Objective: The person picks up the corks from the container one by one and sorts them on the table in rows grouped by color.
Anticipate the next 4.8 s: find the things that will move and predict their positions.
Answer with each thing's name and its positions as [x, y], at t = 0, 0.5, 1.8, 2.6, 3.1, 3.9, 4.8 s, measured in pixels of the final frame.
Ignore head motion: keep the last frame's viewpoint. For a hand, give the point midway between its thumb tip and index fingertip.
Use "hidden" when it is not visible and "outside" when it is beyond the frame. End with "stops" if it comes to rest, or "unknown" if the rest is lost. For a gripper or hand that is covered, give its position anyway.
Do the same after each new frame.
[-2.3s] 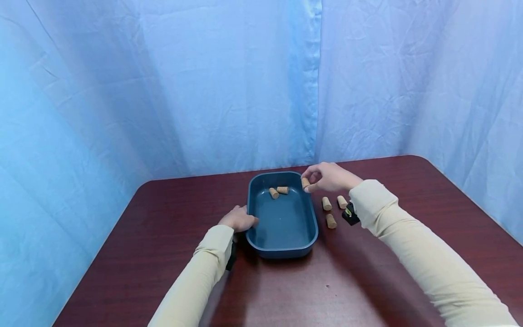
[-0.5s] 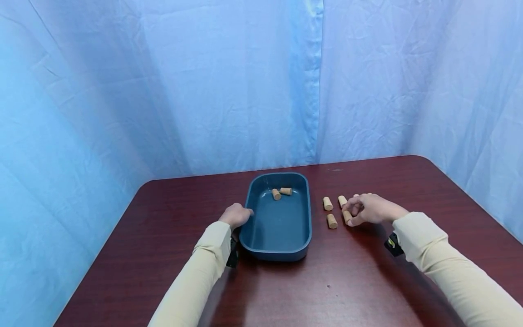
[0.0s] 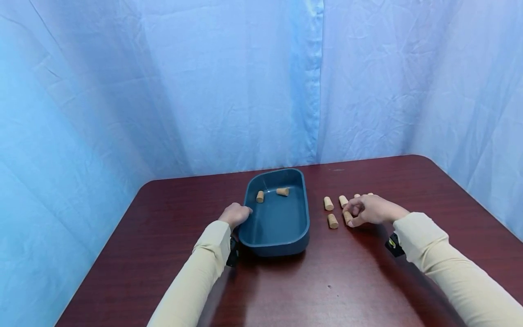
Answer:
dark teal plastic container: [275, 213] [279, 214] [279, 206] [281, 222] [284, 222] [289, 215] [288, 217]
brown cork: [283, 192] [287, 189] [268, 197] [278, 198] [282, 195] [275, 195] [275, 195]
left hand: [251, 210] [253, 211] [254, 211] [256, 213] stops

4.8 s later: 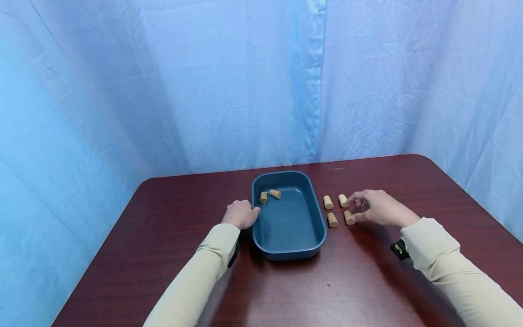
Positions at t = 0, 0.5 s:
right hand: [351, 211] [318, 192]

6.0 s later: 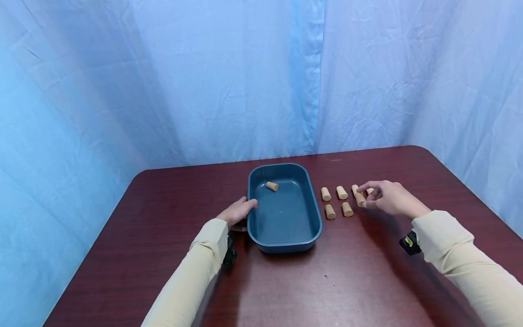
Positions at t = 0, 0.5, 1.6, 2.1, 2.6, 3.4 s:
right hand: [366, 198] [365, 207] [368, 209] [366, 209] [367, 208] [349, 186]

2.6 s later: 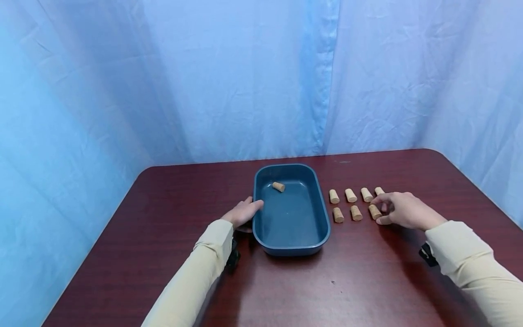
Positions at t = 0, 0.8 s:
right hand: [377, 213] [359, 189]

